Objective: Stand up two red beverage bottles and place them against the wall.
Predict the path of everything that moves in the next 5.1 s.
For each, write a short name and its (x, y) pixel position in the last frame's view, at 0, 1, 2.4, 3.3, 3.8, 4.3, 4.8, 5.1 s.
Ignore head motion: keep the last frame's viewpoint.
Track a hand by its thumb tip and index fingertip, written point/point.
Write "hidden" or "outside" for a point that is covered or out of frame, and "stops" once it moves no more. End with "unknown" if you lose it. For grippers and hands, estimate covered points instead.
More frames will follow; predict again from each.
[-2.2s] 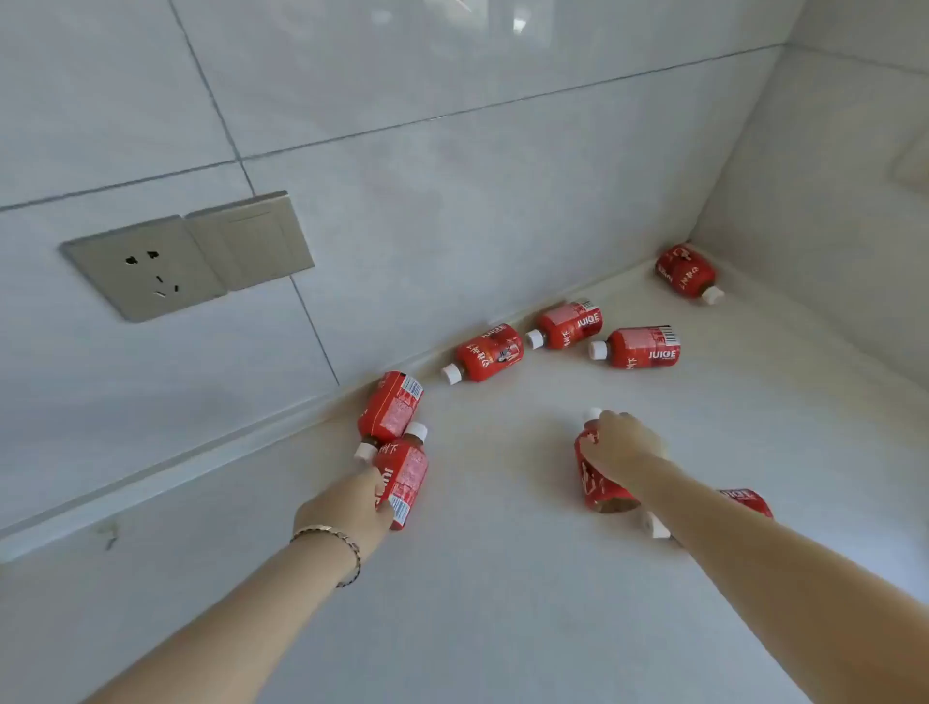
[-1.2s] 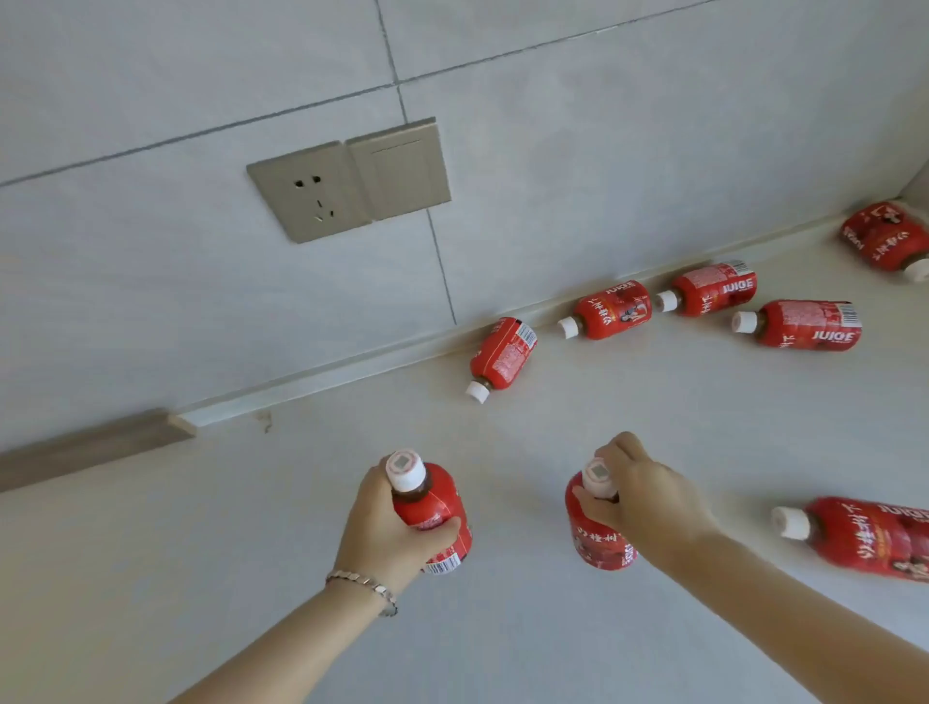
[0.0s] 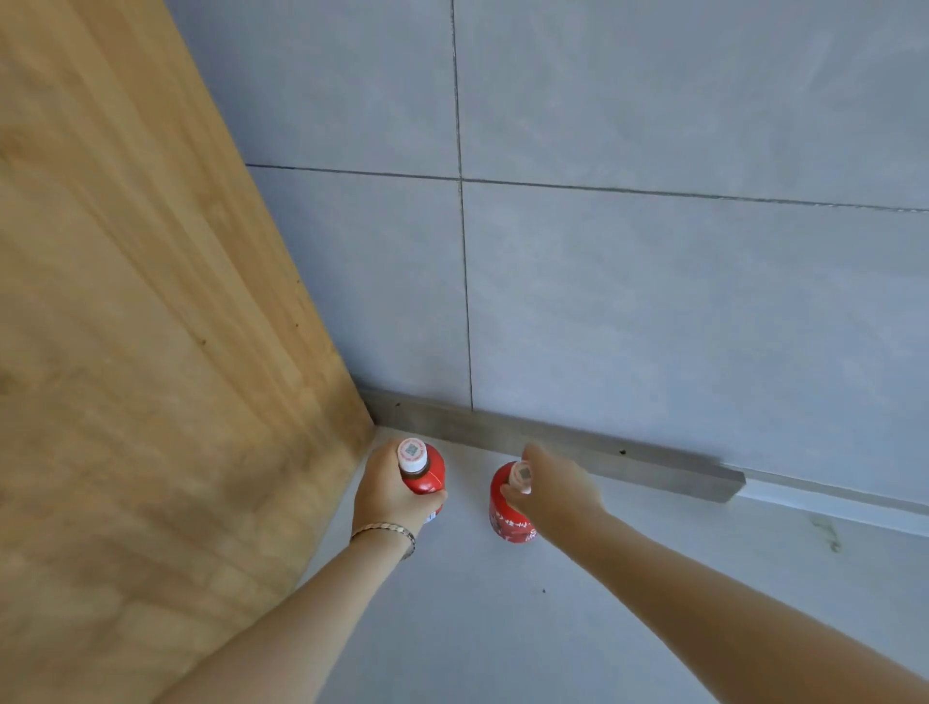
red beverage bottle: (512, 504) (495, 474) stops
red beverage bottle: outside outside outside outside outside outside outside (573, 521)
red beverage bottle: outside outside outside outside outside outside outside (433, 633)
left hand: (447, 495)/(420, 449) outside outside outside outside outside outside (438, 577)/(397, 609)
right hand: (507, 480)/(525, 465) outside outside outside outside outside outside/(730, 669) (543, 543)/(580, 490)

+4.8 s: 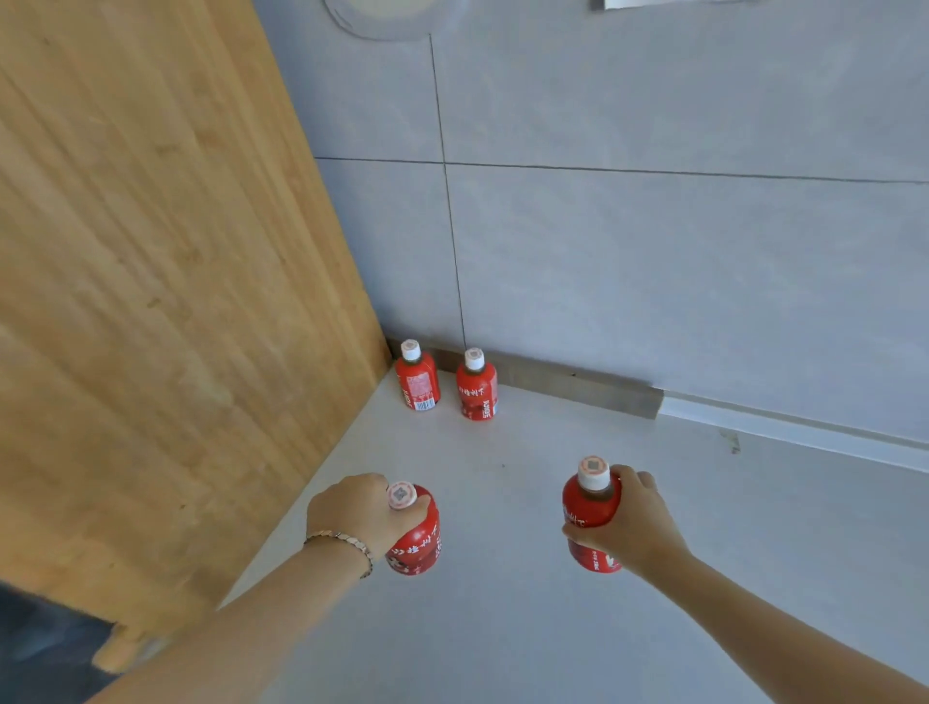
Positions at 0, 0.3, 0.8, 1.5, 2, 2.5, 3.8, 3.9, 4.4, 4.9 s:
red beverage bottle: (594, 515) (519, 403) stops
red beverage bottle: (412, 530) (409, 449) (411, 415) (409, 407) stops
left hand: (427, 489)/(392, 510) (418, 418)/(391, 433) (421, 380)/(400, 395) (583, 527)/(587, 512) unknown
right hand: (565, 530)/(598, 473) (495, 415)/(529, 388) (512, 460)/(529, 449) (652, 643)/(676, 634) unknown

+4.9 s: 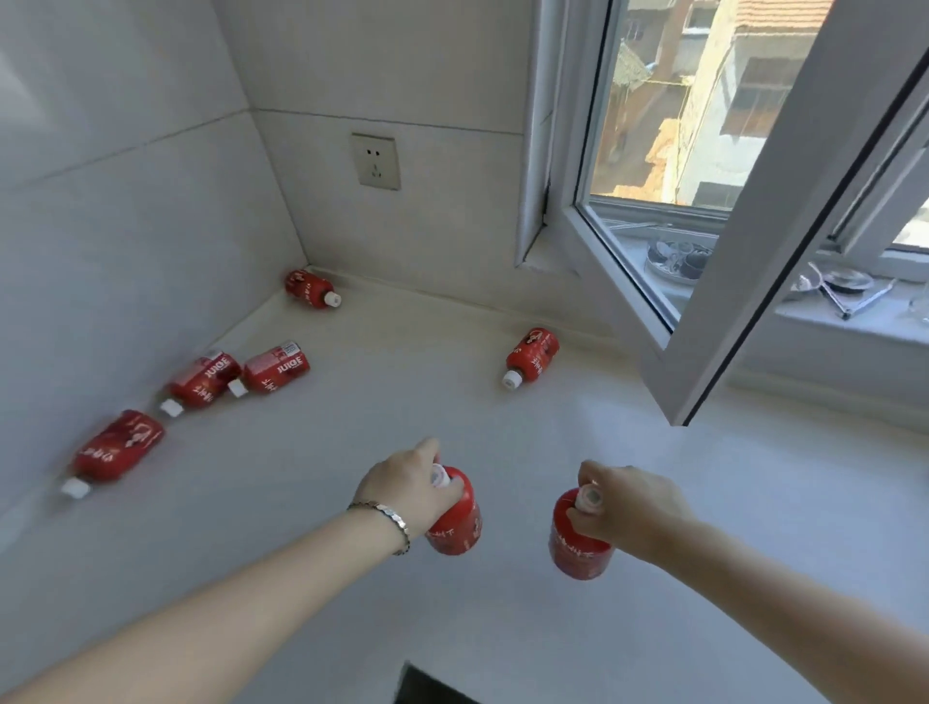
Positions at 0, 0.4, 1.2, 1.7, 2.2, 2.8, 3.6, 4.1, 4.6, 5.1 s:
red beverage bottle: (581, 534) outside hidden hidden hidden hidden hidden hidden hidden hidden
red beverage bottle: (453, 512) outside hidden hidden hidden hidden hidden hidden hidden hidden
red beverage bottle: (531, 356) (531, 356) (531, 356) (531, 356) (531, 356) (531, 356) (531, 356) (531, 356) (537, 350) (381, 359)
left hand: (457, 469)/(433, 467) outside unknown
right hand: (571, 499)/(579, 477) outside/(369, 683) unknown

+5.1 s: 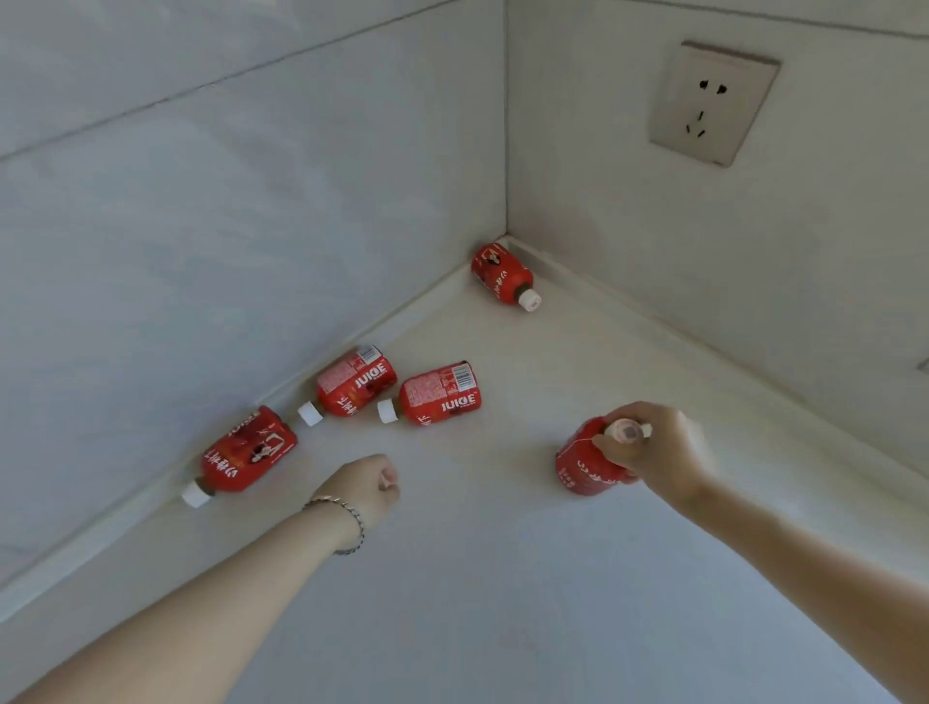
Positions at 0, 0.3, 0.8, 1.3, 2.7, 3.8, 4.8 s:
red beverage bottle: (595, 457) (551, 446) (550, 452) (272, 675) outside hidden hidden
red beverage bottle: (436, 395) (436, 395) (442, 449) outside hidden hidden hidden
red beverage bottle: (245, 451) (245, 451) (245, 451) (245, 451) (245, 451) (245, 451) (202, 494)
left hand: (391, 482)/(401, 484) (384, 418)/(376, 386) (420, 459)/(406, 454) outside unknown
right hand: (595, 445)/(599, 432) (541, 426)/(549, 411) (540, 414)/(557, 402) (217, 667)/(254, 612) unknown

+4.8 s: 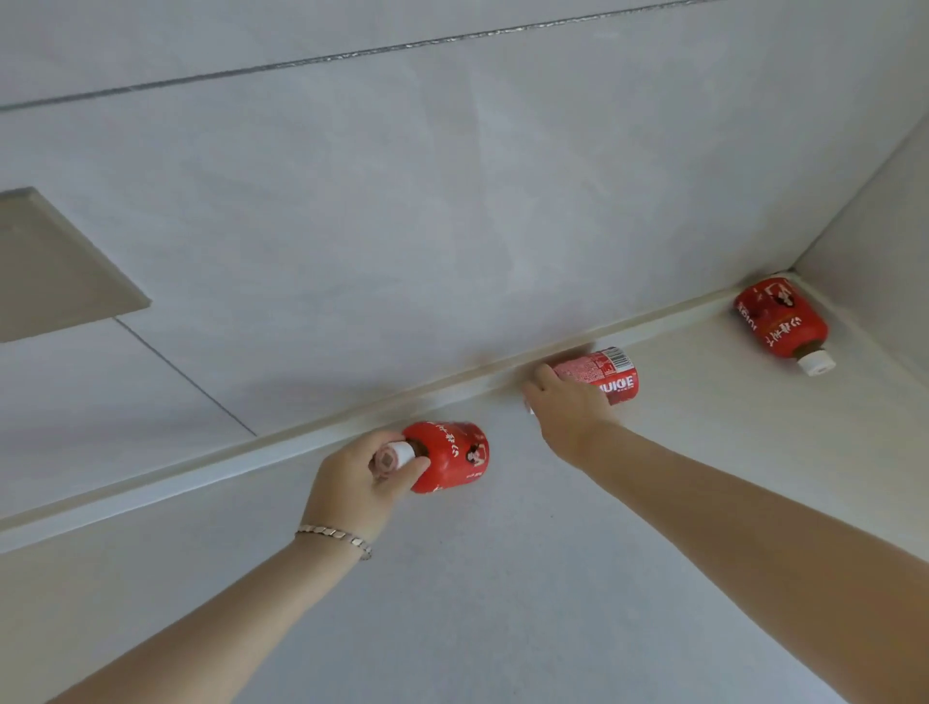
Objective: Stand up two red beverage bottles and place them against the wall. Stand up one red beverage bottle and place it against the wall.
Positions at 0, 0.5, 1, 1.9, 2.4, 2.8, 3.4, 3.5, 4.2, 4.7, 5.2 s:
red beverage bottle: (441, 454) (292, 642) outside outside outside hidden hidden hidden hidden hidden outside
red beverage bottle: (595, 379) (554, 432) outside outside outside stops
red beverage bottle: (782, 321) (782, 321) (782, 321) (782, 321) (782, 321) (782, 321) (782, 321) (782, 321) (775, 320) (715, 440) outside
left hand: (423, 460)/(411, 446) (293, 603)/(260, 624) outside unknown
right hand: (554, 418)/(532, 382) (553, 470)/(541, 420) outside outside outside outside (775, 645)/(778, 668) (800, 575)/(825, 596) (803, 367)/(814, 365) (728, 415)/(754, 426) outside

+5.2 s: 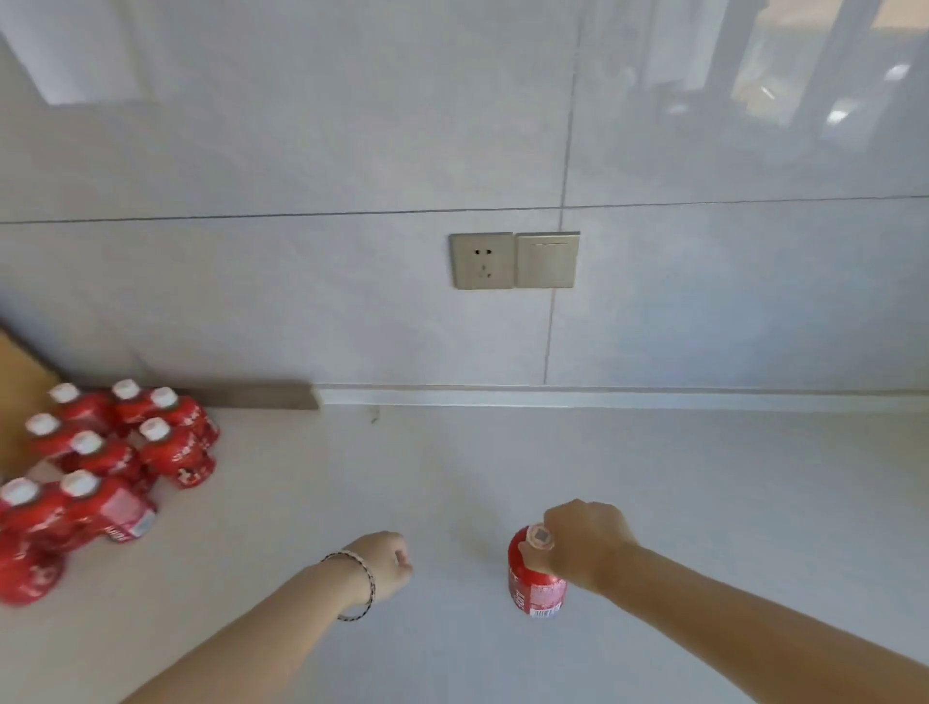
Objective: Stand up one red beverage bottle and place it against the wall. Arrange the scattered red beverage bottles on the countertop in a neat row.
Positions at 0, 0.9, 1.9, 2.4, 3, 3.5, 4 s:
red beverage bottle: (138, 405) (138, 405) (114, 414) (98, 400) (97, 399) (86, 398) (86, 398)
red beverage bottle: (184, 417) (184, 417) (184, 417) (184, 417) (184, 417) (165, 422) (128, 401)
red beverage bottle: (537, 572) (161, 521) (156, 513) stops
left hand: (404, 561)/(406, 567) outside (48, 404)/(47, 396) (55, 383)/(48, 383) (65, 398)/(53, 382) (75, 379)/(88, 363) (81, 380)/(91, 366)
right hand: (520, 539)/(557, 546) (100, 495)/(140, 501) (78, 394)/(113, 368) (71, 380)/(100, 374) (74, 403)/(104, 376) (131, 405)/(160, 392) (108, 390)/(137, 372)

